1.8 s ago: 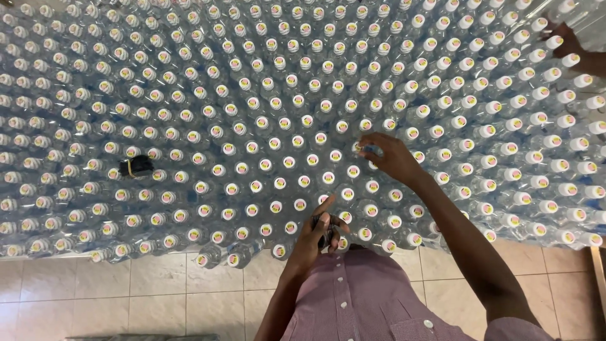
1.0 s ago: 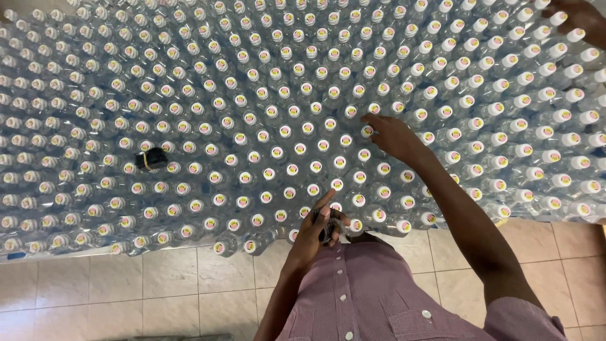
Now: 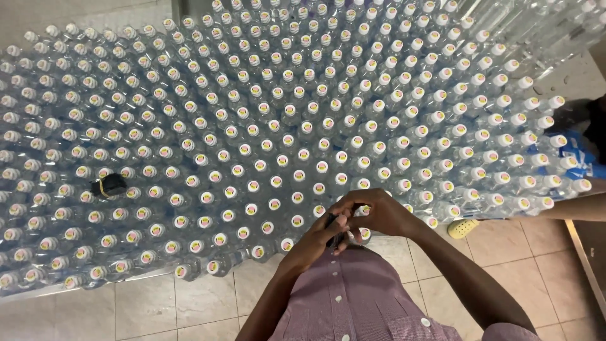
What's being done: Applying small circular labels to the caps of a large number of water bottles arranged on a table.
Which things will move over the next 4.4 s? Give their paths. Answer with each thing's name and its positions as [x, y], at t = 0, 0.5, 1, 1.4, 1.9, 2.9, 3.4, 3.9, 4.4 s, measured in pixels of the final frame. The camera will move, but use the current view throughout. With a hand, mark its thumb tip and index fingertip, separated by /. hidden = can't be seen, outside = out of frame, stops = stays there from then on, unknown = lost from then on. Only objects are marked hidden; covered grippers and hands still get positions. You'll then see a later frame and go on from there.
bundle of dark patterned plastic cap seals: [334, 234] [354, 205] [315, 150] [312, 150] [306, 150] [353, 223] [334, 235] stops
left hand: [342, 219]/[350, 204] [366, 190]/[361, 174] [324, 139]/[323, 140] [322, 139]/[324, 141] [315, 136]/[315, 132] [364, 209]/[367, 198] [332, 216]/[338, 200] [327, 221]/[333, 206] [330, 220]/[336, 205]
right hand: [342, 228]/[334, 211] [380, 184]/[373, 174] [373, 148]/[364, 143] [349, 149]/[346, 146] [340, 165]/[336, 144] [367, 215]/[358, 199] [361, 133]/[353, 126] [363, 147]/[360, 139] [362, 147]/[352, 135]

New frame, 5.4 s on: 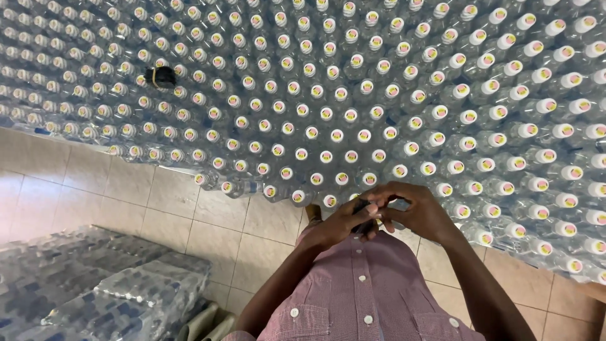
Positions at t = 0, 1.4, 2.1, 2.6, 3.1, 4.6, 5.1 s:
bundle of dark patterned plastic cap seals: [363, 217] [299, 193] [319, 197] [332, 202] [317, 197] [321, 202] [367, 226]
left hand: [376, 207]/[385, 187] [300, 176]/[318, 163] [323, 181]/[337, 164] [339, 186]/[352, 174] [318, 181]/[332, 169] [326, 184]/[338, 170] [382, 215]/[392, 196]
right hand: [376, 215]/[370, 196] [336, 142]/[339, 136] [324, 198]/[329, 175] [346, 188]/[344, 175] [365, 130]/[358, 124] [359, 163]/[361, 148] [380, 223]/[380, 208]

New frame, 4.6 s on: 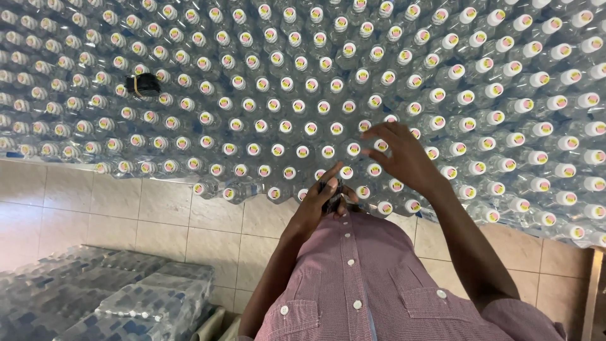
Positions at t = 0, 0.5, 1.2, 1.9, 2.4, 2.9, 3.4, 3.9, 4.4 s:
bundle of dark patterned plastic cap seals: [330, 199] [380, 218] [319, 223] [265, 209] [289, 218] [364, 227] [336, 223] [314, 230] [290, 223]
left hand: [334, 181]/[342, 164] [396, 206]/[401, 185] [313, 206]/[325, 186] [251, 200]/[272, 181] [282, 205]/[294, 181] [378, 214]/[379, 191] [332, 207]/[343, 185] [304, 217]/[330, 195] [281, 204]/[312, 187]
right hand: [365, 155]/[366, 140] [392, 213]/[391, 198] [338, 160]/[334, 152] [327, 159]/[327, 151] [336, 176]/[334, 169] [377, 218]/[377, 205] [367, 147]/[361, 136] [356, 155]/[352, 148] [354, 156]/[352, 146]

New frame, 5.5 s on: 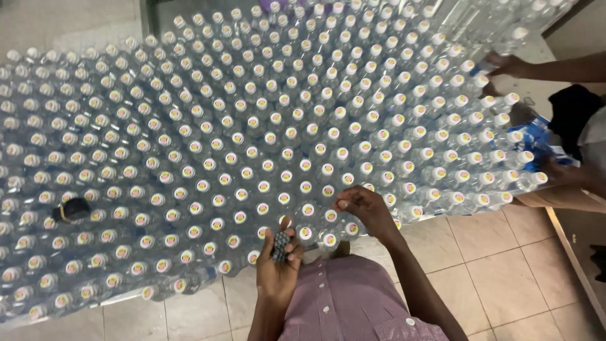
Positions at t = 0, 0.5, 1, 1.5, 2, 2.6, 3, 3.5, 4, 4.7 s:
bundle of dark patterned plastic cap seals: [279, 246] [284, 230] [298, 226] [295, 226] [295, 226] [295, 226] [295, 226] [294, 226] [280, 225] [284, 225]
single clear plastic cap seal: [337, 204] [383, 174] [380, 174] [380, 175] [380, 175] [379, 177] [380, 176] stops
left hand: [267, 232]/[288, 220] [271, 217]/[290, 198] [290, 211]/[308, 203] [287, 211]/[305, 202] [285, 211]/[304, 202] [287, 211]/[304, 202] [286, 211]/[304, 202] [286, 210]/[302, 202] [272, 209]/[289, 201] [275, 210]/[293, 202]
right hand: [340, 204]/[338, 199] [393, 168]/[385, 167] stops

